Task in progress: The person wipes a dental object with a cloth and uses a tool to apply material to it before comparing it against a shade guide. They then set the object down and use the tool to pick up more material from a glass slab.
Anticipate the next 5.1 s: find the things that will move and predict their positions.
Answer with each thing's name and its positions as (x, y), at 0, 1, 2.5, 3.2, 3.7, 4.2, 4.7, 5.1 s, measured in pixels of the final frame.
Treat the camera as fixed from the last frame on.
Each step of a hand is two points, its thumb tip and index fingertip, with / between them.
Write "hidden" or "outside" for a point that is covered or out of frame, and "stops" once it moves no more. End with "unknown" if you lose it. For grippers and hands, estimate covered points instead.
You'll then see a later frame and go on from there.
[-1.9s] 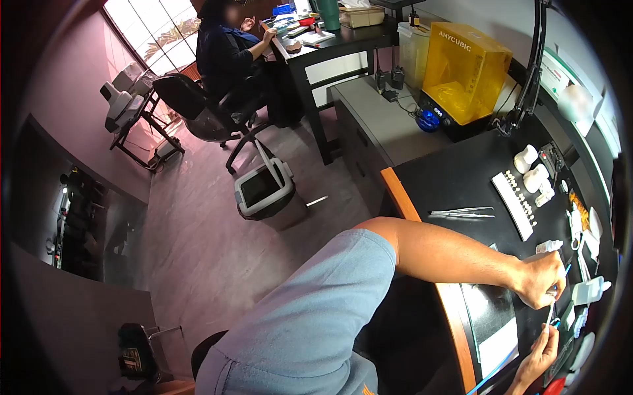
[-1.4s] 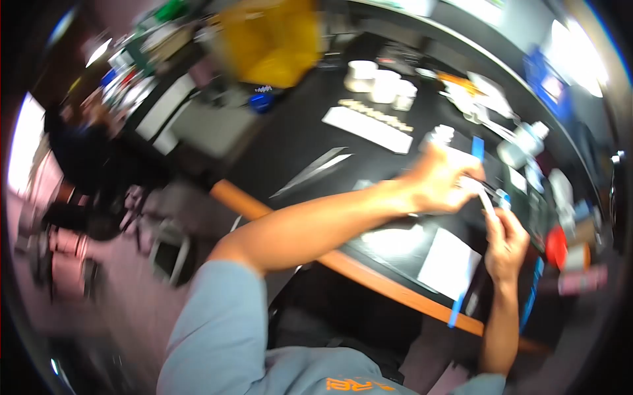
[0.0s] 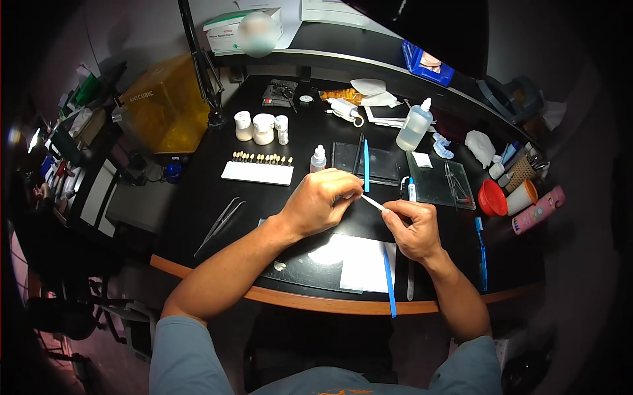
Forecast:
white double-ended dental tool: (378, 205) (381, 205) (388, 206) (394, 202) (382, 203) (385, 204) stops
right hand: (385, 212)/(382, 213) (388, 212)/(386, 212) (390, 209)/(389, 208) (395, 204)/(393, 205) (391, 209)/(388, 206) stops

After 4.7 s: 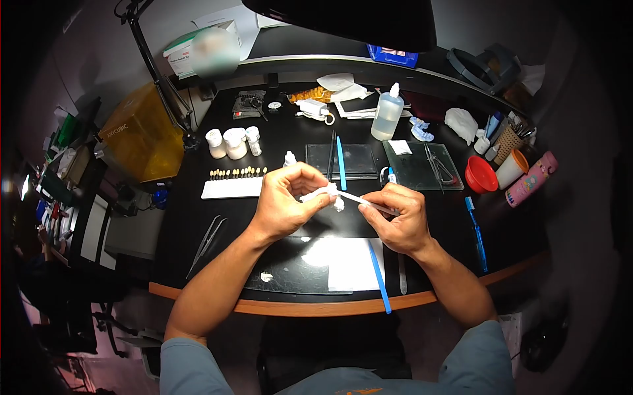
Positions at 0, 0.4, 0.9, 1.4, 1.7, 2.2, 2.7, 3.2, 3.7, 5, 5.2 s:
crumpled white tissue: (327, 196) (329, 195) (327, 193) (330, 196) (330, 199) (322, 206) (329, 218) (328, 226) (325, 220) (312, 213) (317, 212)
white double-ended dental tool: (364, 201) (363, 200) (366, 200) (367, 201) (368, 201) (361, 203) (383, 195) (359, 211) (378, 199) stops
left hand: (333, 197)/(329, 187) (328, 196)/(331, 186) (328, 194)/(327, 164) (333, 197)/(331, 163) (340, 198)/(335, 167) (333, 197)/(335, 182) (336, 209)/(342, 196) (327, 214)/(343, 203) (328, 209)/(342, 197) (320, 201)/(325, 198) (326, 199)/(326, 195)
right hand: (364, 207)/(363, 201) (366, 206)/(364, 201) (366, 204)/(366, 199) (365, 206)/(364, 201) (366, 206)/(365, 199) (363, 206)/(363, 203) (376, 192)/(367, 194) (347, 216)/(343, 215) (373, 206)/(373, 213) (363, 206)/(362, 215) (362, 203)/(361, 214)

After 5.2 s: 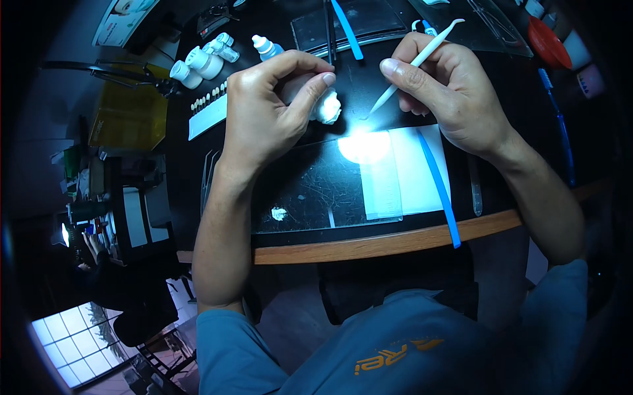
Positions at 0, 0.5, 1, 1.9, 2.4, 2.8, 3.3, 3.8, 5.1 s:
crumpled white tissue: (321, 104) (356, 95) (352, 95) (352, 93) (353, 86) (352, 85) (347, 84) (353, 98) (351, 115)
white double-ended dental tool: (414, 64) (418, 50) (435, 41) (434, 41) (428, 61) (428, 58) (440, 40) (429, 56) (433, 72)
left hand: (328, 80)/(328, 73) (349, 116)/(348, 66) (349, 116)/(347, 62) (348, 105)/(341, 54) (351, 103)/(343, 50) (349, 101)/(340, 50) (344, 97)/(337, 51) (340, 85)/(334, 57) (339, 97)/(346, 69)
right hand: (387, 70)/(394, 90) (392, 53)/(389, 70) (410, 38)/(408, 59) (402, 43)/(402, 51) (387, 78)/(382, 79) (390, 74)/(385, 75) (416, 45)/(401, 53) (412, 64)/(394, 71) (405, 83)/(388, 84)

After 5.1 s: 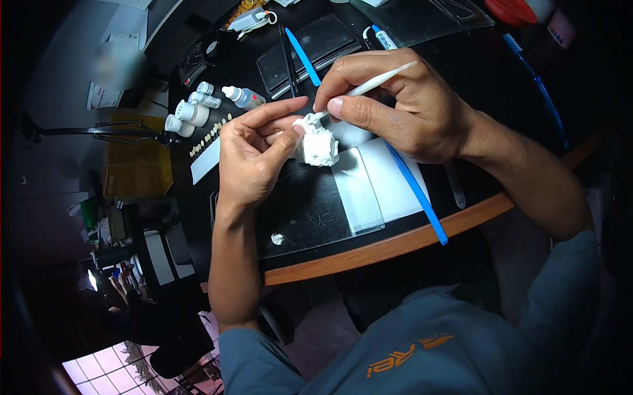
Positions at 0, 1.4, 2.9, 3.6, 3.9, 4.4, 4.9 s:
crumpled white tissue: (315, 142) (310, 142) (310, 125) (307, 121) (306, 126) (303, 124) (309, 128)
white double-ended dental tool: (366, 87) (360, 108) (362, 98) (359, 90) (353, 96) (361, 96) (356, 92)
left hand: (300, 130)/(303, 101) (296, 130)/(293, 98) (294, 118)/(274, 79) (284, 114)/(283, 88) (290, 116)/(279, 84) (286, 117)/(280, 88) (294, 121)/(286, 91)
right hand: (338, 108)/(329, 112) (333, 127)/(327, 118) (332, 110)/(322, 108) (336, 106)/(325, 105) (333, 111)/(318, 112) (338, 112)/(327, 113) (333, 107)/(321, 106)

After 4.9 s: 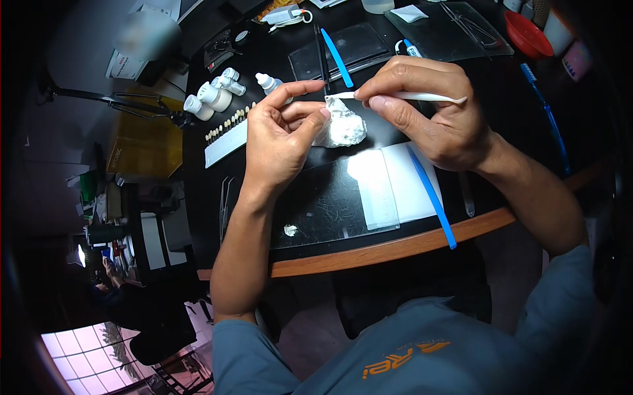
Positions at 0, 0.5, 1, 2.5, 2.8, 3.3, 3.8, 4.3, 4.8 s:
crumpled white tissue: (340, 124) (339, 119) (339, 114) (303, 98) (319, 115) (292, 162) (245, 129) (287, 140) (301, 129)
white double-ended dental tool: (398, 96) (394, 107) (399, 98) (410, 80) (403, 80) (402, 87) (400, 88) (399, 96) (399, 97)
left hand: (328, 115)/(322, 87) (328, 112)/(321, 89) (327, 110)/(318, 83) (287, 94)/(282, 77) (308, 113)/(310, 102) (279, 165)/(286, 161) (245, 114)/(245, 108) (242, 103)/(242, 102) (300, 147)/(288, 127)
right hand: (376, 106)/(364, 104) (369, 115)/(358, 113) (379, 106)/(367, 104) (391, 85)/(381, 84) (392, 86)/(380, 83) (388, 93)/(377, 93) (388, 96)/(377, 94) (385, 102)/(375, 102) (379, 99)/(374, 101)

